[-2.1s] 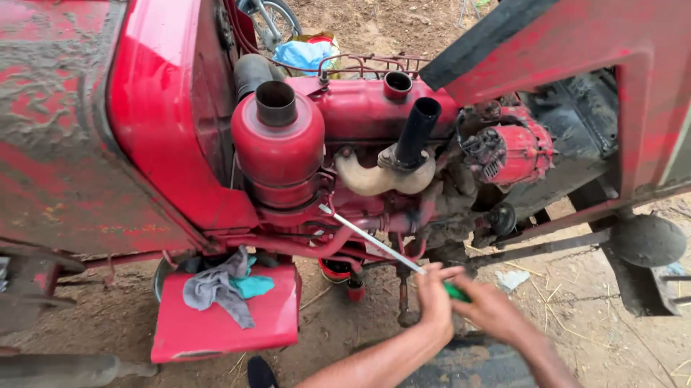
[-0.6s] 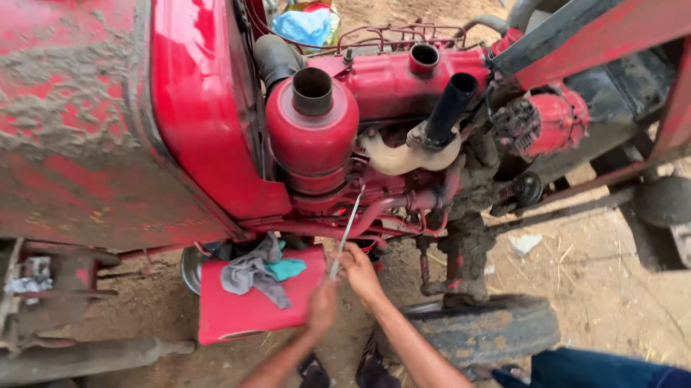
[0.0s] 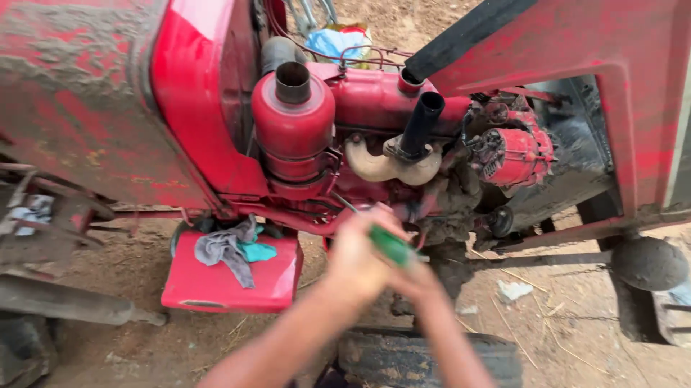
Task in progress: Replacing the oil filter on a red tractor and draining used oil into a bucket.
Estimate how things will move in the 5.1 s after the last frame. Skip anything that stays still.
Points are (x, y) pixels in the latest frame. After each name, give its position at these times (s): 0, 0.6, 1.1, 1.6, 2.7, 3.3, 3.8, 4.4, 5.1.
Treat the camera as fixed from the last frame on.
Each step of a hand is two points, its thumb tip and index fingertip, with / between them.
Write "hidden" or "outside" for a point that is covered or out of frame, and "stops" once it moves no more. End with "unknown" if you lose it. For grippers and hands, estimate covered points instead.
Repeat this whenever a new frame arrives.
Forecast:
long green-handled screwdriver: (375, 231) (322, 248) (312, 230) (352, 261) (368, 262) outside outside outside hidden
red clamp screw with loop head: (331, 185) (331, 185) (331, 185) (331, 185) (331, 185) hidden hidden (346, 185) (336, 180)
left hand: (379, 219)/(379, 222) (261, 251)/(267, 246) (338, 237)/(333, 212) (292, 299)/(296, 296) (342, 243)/(357, 246) outside outside (243, 247)/(252, 235) (330, 190)/(345, 197)
right hand: (397, 223)/(381, 213) (319, 239)/(318, 237) (310, 201)/(308, 200) (340, 251)/(341, 251) (351, 224)/(354, 234) (143, 235)/(134, 226) (174, 235)/(171, 232) (353, 193)/(341, 198) (360, 196)/(355, 198)

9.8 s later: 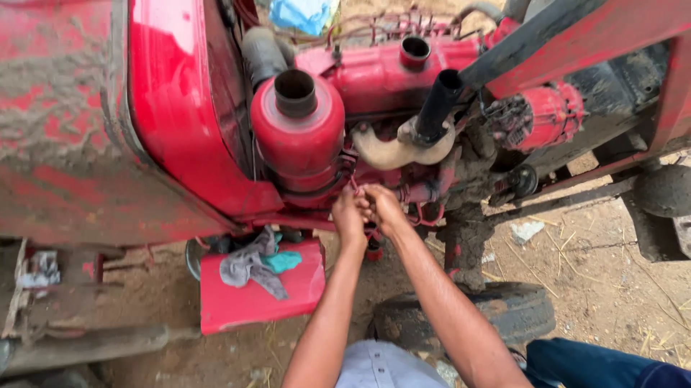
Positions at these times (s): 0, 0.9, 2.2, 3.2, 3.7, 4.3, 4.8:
left hand: (351, 189)/(355, 193) (348, 193)/(359, 203) (313, 199)/(320, 196) (315, 194)/(332, 196) (317, 192)/(336, 193) stops
right hand: (367, 184)/(362, 188) (365, 182)/(353, 192) (364, 181)/(359, 197) (348, 187)/(357, 195) (352, 187)/(362, 196) (344, 193)/(344, 195) (351, 189)/(355, 198)

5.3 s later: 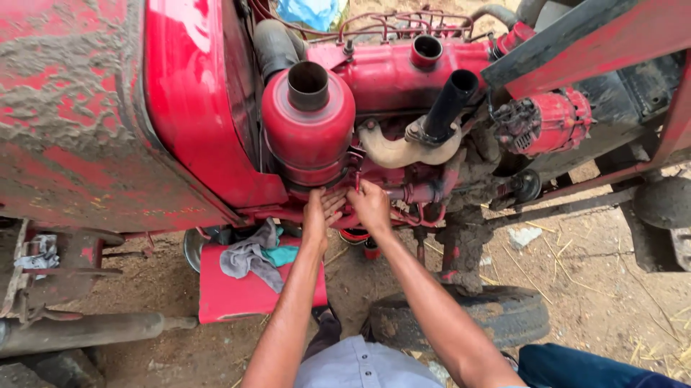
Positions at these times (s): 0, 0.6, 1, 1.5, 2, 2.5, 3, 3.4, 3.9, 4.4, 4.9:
left hand: (320, 188)/(337, 188) (322, 184)/(332, 183) (324, 183)/(342, 185) (350, 189)/(349, 184) (345, 185)/(353, 191) (351, 182)/(353, 188) (352, 186)/(357, 192) (357, 187)/(353, 190) (344, 187)/(358, 194) (345, 186)/(353, 194) (357, 190)/(362, 197)
right hand: (349, 187)/(352, 192) (356, 182)/(363, 192) (354, 183)/(362, 193) (351, 190)/(358, 194) (367, 179)/(368, 186) (373, 174)/(373, 180) (370, 175)/(369, 181) (369, 174)/(366, 177) (367, 178)/(363, 181) (363, 176)/(358, 180) (356, 171)/(352, 178)

